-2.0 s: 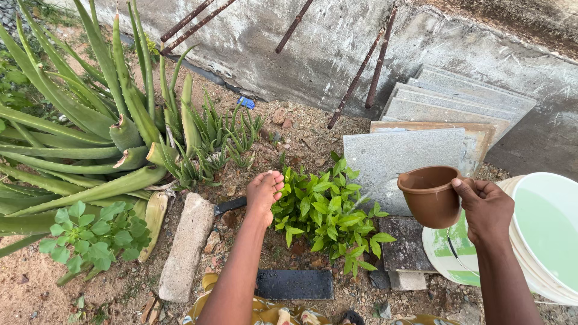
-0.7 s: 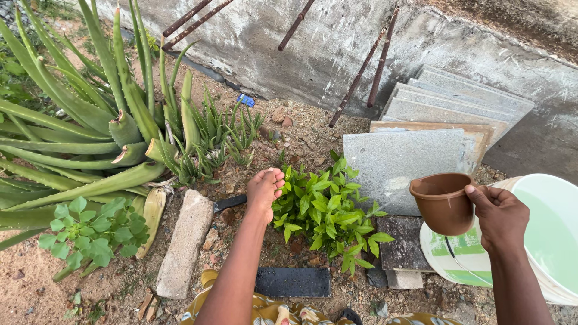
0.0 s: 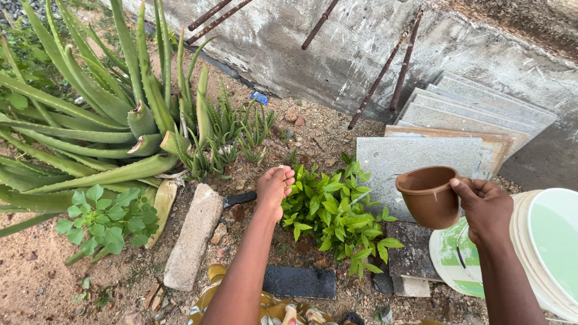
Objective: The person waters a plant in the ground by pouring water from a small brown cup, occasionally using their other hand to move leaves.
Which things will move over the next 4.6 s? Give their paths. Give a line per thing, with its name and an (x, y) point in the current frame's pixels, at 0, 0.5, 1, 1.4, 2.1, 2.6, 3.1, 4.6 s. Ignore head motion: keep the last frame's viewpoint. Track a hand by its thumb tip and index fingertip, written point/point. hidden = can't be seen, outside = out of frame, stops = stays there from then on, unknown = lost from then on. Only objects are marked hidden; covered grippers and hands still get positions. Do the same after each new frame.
small brown cup: (429, 196) (408, 183) (384, 169) (368, 161) (357, 161) (366, 167) (381, 172) (430, 206)
right hand: (457, 183)/(461, 185) (433, 167)/(437, 168) (407, 152)/(411, 151) (388, 143)/(394, 142) (374, 144)/(381, 143) (383, 150)/(389, 149) (400, 156)/(405, 156) (453, 194)/(458, 193)

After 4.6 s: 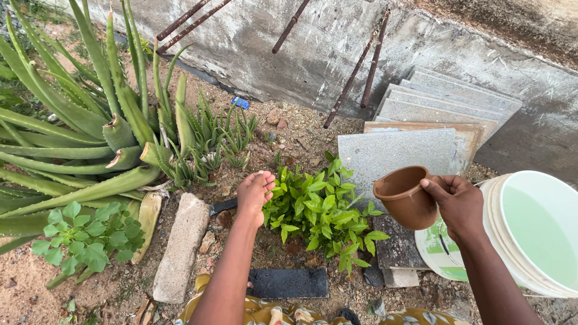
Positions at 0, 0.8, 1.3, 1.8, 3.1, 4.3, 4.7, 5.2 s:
small brown cup: (406, 197) (422, 206) (428, 210) (434, 213) (444, 217) (439, 211) (429, 205) (413, 194)
right hand: (427, 183)/(432, 182) (444, 192)/(449, 191) (452, 195)/(457, 196) (458, 199)/(462, 200) (469, 203)/(475, 205) (462, 195)/(468, 197) (451, 190)/(457, 191) (432, 177)/(438, 178)

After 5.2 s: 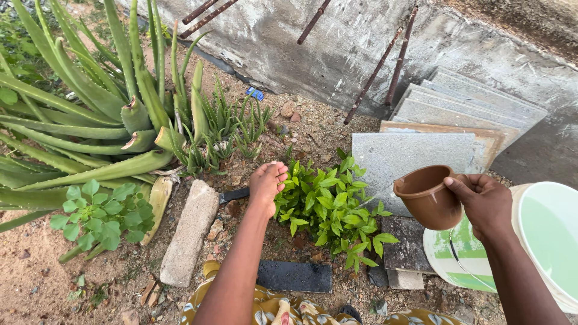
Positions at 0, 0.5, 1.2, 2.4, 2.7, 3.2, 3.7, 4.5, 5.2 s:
small brown cup: (429, 197) (411, 181) (382, 163) (347, 144) (346, 142) (341, 140) (339, 137) (345, 139) (368, 164)
right hand: (451, 181)/(456, 182) (430, 163)/(437, 165) (399, 144)/(405, 144) (356, 123)/(364, 122) (354, 120)/(361, 119) (348, 118)/(356, 116) (346, 115)/(354, 113) (351, 117)/(360, 116) (392, 145)/(397, 147)

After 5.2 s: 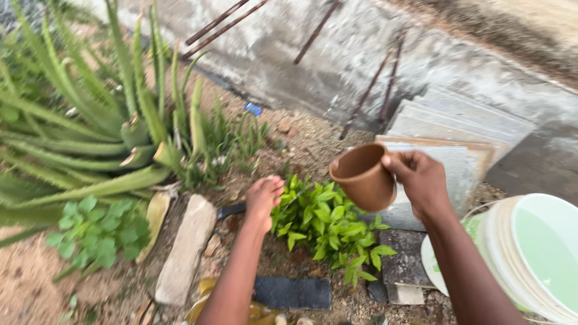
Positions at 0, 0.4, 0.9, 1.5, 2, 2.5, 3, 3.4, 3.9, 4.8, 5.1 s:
small brown cup: (364, 176) (472, 218) (569, 274) (519, 262) (520, 265) (533, 269) outside (490, 214) (418, 195) (351, 188) (345, 189)
left hand: (275, 180)/(278, 180) (272, 186)/(276, 187) (282, 190)/(286, 190) (285, 191)/(288, 192) (285, 191)/(289, 192) (284, 191)/(289, 192) (292, 188)/(297, 190) (289, 186)/(294, 189) (283, 184)/(289, 186) (349, 229)/(330, 201) (351, 220)/(337, 201)
right hand: (387, 158)/(391, 159) (517, 219)/(517, 220) outside (533, 257)/(546, 266) (532, 260)/(545, 271) (561, 268)/(567, 278) outside (535, 219)/(534, 223) (452, 193)/(453, 193) (374, 180)/(376, 180) (368, 179)/(371, 179)

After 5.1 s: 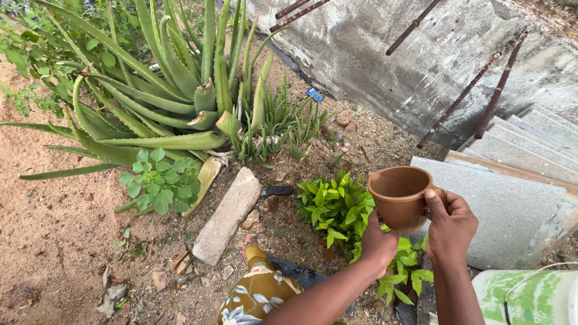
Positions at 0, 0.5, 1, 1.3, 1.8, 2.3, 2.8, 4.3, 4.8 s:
small brown cup: (400, 196) (398, 199) (400, 201) (405, 203) (417, 209) (426, 215) (433, 220) (448, 229) (450, 233)
left hand: (398, 231)/(385, 206) (396, 232)/(386, 215) (400, 232)/(385, 215) (402, 237)/(389, 217) (412, 244)/(400, 224) (420, 249)/(408, 228) (426, 255)/(414, 230) (437, 270)/(425, 241) (429, 267)/(421, 238)
right hand: (431, 192)/(434, 192) (428, 194)/(431, 195) (429, 197)/(432, 197) (434, 199)/(437, 199) (449, 205)/(451, 205) (459, 210)/(461, 211) (468, 214)/(469, 216) (484, 225)/(485, 226) (488, 230)/(489, 232)

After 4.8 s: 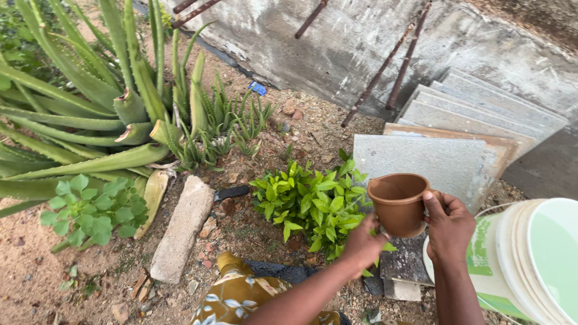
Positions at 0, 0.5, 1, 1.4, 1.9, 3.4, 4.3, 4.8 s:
small brown cup: (399, 203) (408, 206) (413, 208) (419, 210) (422, 211) (431, 214) (420, 209) (416, 206)
left hand: (385, 239)/(375, 213) (308, 181)/(305, 174) (294, 180)/(297, 176) (295, 181)/(298, 178) (295, 180)/(298, 177) (291, 177)/(296, 176) (288, 173)/(293, 171) (288, 172)/(293, 170)
right hand: (430, 194)/(432, 195) (440, 197)/(441, 198) (444, 198)/(446, 199) (449, 201)/(451, 202) (454, 200)/(456, 202) (464, 203)/(466, 205) (450, 198)/(453, 200) (447, 193)/(449, 195)

